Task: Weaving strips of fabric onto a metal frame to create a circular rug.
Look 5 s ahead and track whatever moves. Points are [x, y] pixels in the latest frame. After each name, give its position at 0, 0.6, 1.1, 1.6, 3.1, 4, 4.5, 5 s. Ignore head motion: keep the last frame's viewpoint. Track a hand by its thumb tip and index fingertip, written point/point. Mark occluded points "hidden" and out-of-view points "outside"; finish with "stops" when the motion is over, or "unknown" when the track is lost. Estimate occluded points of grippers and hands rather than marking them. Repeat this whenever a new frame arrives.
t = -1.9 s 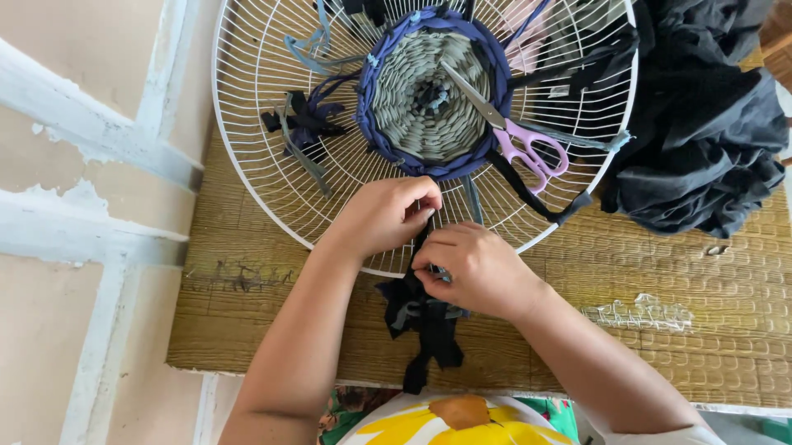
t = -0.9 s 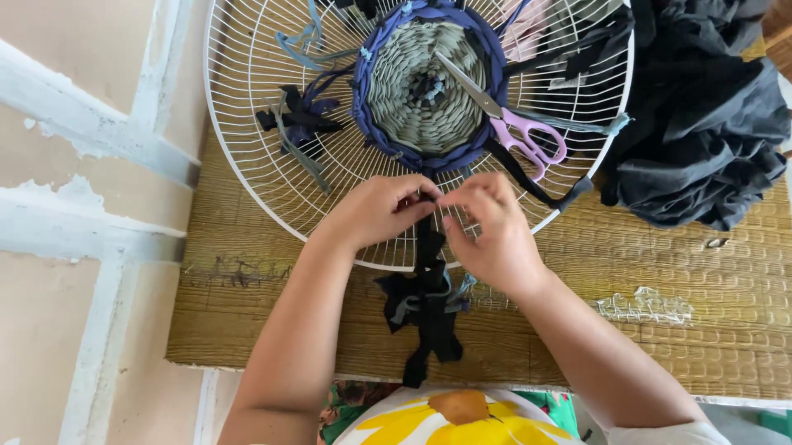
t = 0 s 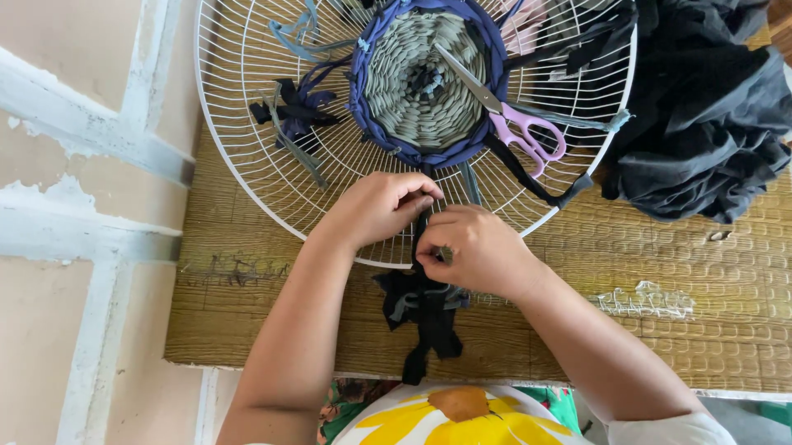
black fabric strip: [421, 232] [428, 237] [422, 234] [425, 235] [430, 244] [431, 241] [456, 232] [453, 216]
left hand: [430, 206]/[438, 196] [423, 214]/[438, 191] [418, 196]/[422, 177] [418, 197]/[423, 184] [416, 214]/[432, 200] [415, 212]/[426, 201] [411, 213]/[427, 200] [447, 193]/[426, 193]
right hand: [424, 263]/[428, 255] [440, 228]/[441, 221] [436, 267]/[436, 253] [443, 269]/[445, 262] [456, 240]/[443, 236] [430, 254]/[421, 215] [538, 160]/[522, 149] [521, 154]/[509, 138]

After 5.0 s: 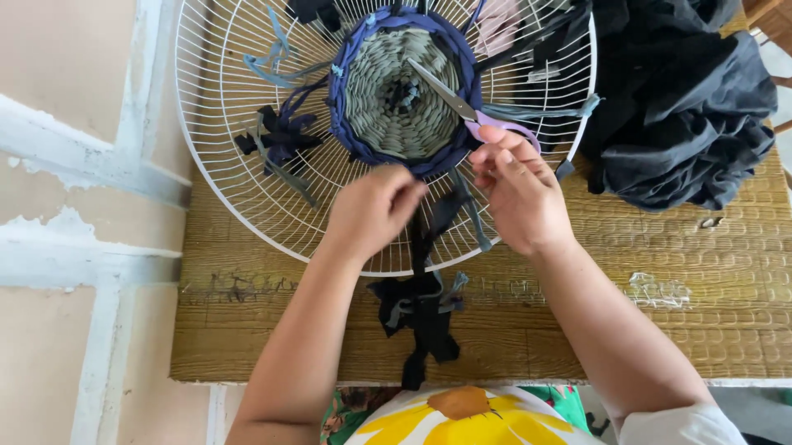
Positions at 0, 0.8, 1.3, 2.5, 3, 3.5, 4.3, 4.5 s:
black fabric strip: [438, 219] [479, 205] [471, 167] [432, 175] [410, 164] [437, 159] [436, 179] [435, 181]
white wire frame with woven rug: [402, 94] [405, 87] [407, 91] [402, 90] [420, 78] [415, 79] stops
left hand: [430, 197]/[411, 199] [401, 182]/[392, 148] [417, 192]/[423, 151] [425, 201]/[424, 190] [400, 147]/[395, 157] [402, 161]/[394, 164] [406, 166]/[413, 159] [405, 170]/[413, 164]
right hand: [498, 153]/[484, 139] [512, 160]/[536, 99] [453, 189]/[468, 124] [440, 169]/[445, 163] [416, 175]/[422, 168] [449, 152]/[451, 142] [432, 166]/[431, 154] [432, 170]/[430, 161]

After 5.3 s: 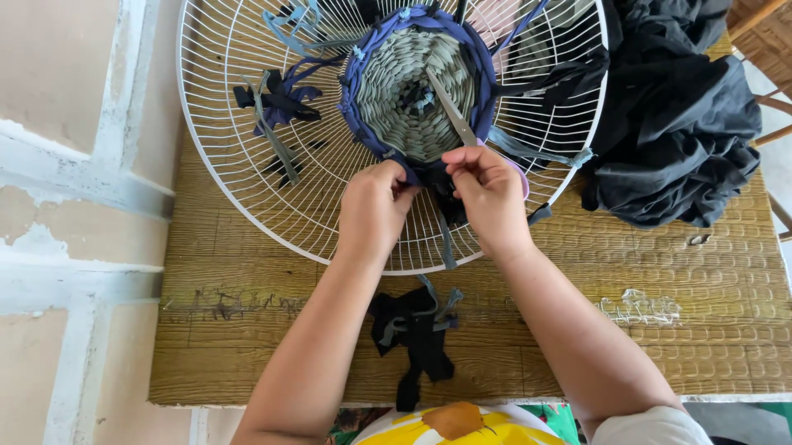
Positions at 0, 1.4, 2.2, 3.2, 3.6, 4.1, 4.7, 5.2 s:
black fabric strip: [436, 180] [413, 178] [400, 190] [388, 245] [392, 229] [391, 236] [402, 188] [400, 188]
left hand: [414, 191]/[406, 179] [395, 197]/[405, 165] [408, 183]/[404, 178] [409, 175]/[416, 177] [396, 165]/[403, 176] [359, 151]/[374, 135] [417, 182]/[433, 210] [391, 169]/[423, 203]
right hand: [454, 168]/[448, 159] [431, 193]/[429, 176] [436, 179]/[433, 168] [419, 185]/[417, 186] [411, 212]/[413, 185] [411, 235]/[403, 226] [463, 156]/[463, 144] [421, 188]/[405, 144]

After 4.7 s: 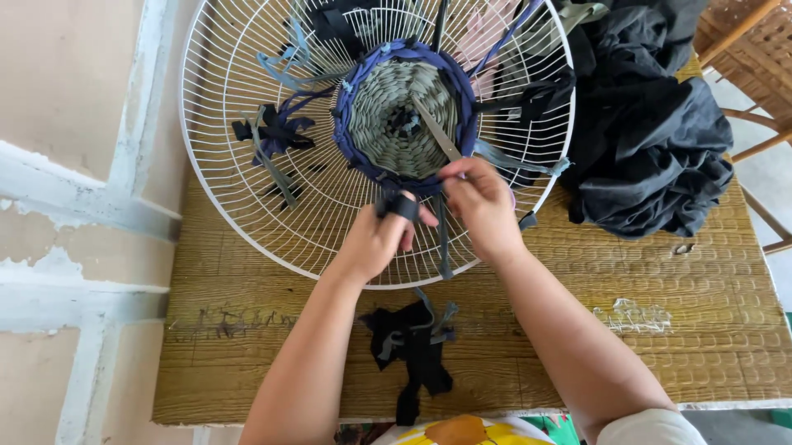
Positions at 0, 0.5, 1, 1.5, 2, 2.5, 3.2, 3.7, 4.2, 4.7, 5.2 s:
black fabric strip: [400, 206] [398, 207] [418, 207] [414, 155] [399, 172] [421, 163] [450, 146] [440, 160] [438, 166] [439, 173] [408, 208]
left hand: [414, 201]/[430, 227] [390, 189]/[421, 221] [421, 219]/[423, 230] [365, 179]/[340, 161] [398, 202]/[384, 189] [418, 205]/[404, 187] [376, 174]/[372, 170] [407, 202]/[397, 193] [405, 206]/[397, 202] [392, 197]/[392, 192] [399, 185]/[402, 181]
right hand: [457, 175]/[457, 164] [418, 206]/[402, 165] [425, 211]/[414, 204] [491, 155]/[522, 126] [425, 193]/[418, 170] [436, 176]/[431, 173] [496, 150]/[491, 156] [451, 176]/[463, 164] [435, 195]/[426, 176] [432, 206]/[432, 203] [405, 229]/[419, 227]

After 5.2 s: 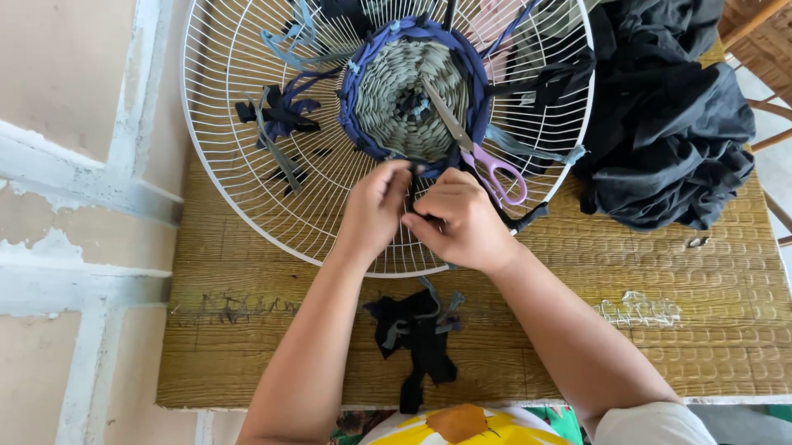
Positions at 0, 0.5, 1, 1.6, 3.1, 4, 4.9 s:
black fabric strip: [415, 198] [420, 148] [422, 149] [425, 150] [379, 199] [392, 210] [391, 213]
left hand: [406, 174]/[408, 170] [420, 187]/[420, 197] [420, 193]/[412, 198] [425, 186]/[426, 184] [361, 155]/[367, 161] [395, 167]/[400, 186] [365, 159]/[376, 170]
right hand: [411, 220]/[426, 218] [443, 175]/[441, 164] [429, 200]/[431, 195] [432, 183]/[435, 165] [466, 175]/[463, 184] [451, 184]/[445, 190] [415, 227]/[427, 231]

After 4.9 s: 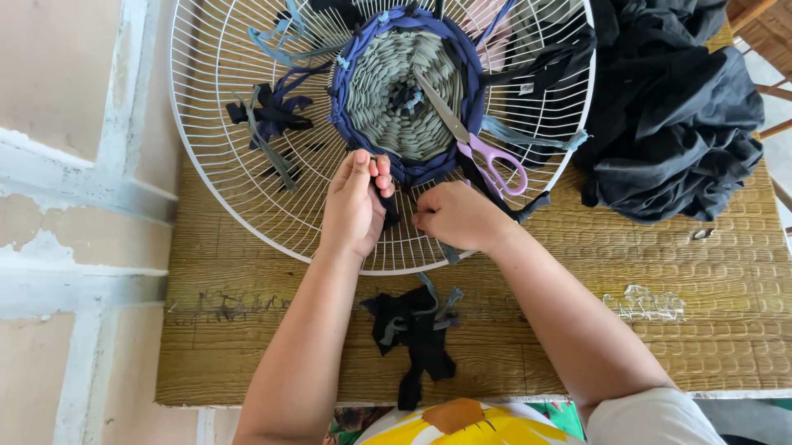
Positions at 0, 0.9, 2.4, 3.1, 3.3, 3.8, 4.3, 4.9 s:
purple-handled scissors: [469, 141] [469, 141] [469, 141] [474, 144] [477, 144] [489, 122] [449, 195] [450, 202]
black fabric strip: [389, 208] [385, 217] [437, 195] [436, 216] [435, 215] [415, 215] [391, 202] [385, 192]
left hand: [361, 152]/[373, 164] [374, 158]/[381, 178] [415, 189]/[418, 190] [426, 190]/[406, 184] [418, 188]/[407, 181] [389, 162]/[386, 159] [368, 151]/[369, 150] [354, 141]/[350, 134]
right hand: [414, 222]/[426, 225] [419, 222]/[433, 228] [458, 164]/[453, 170] [486, 169]/[498, 168] [483, 174]/[506, 177] [497, 166]/[504, 154] [471, 239]/[479, 230] [477, 245]/[476, 240]

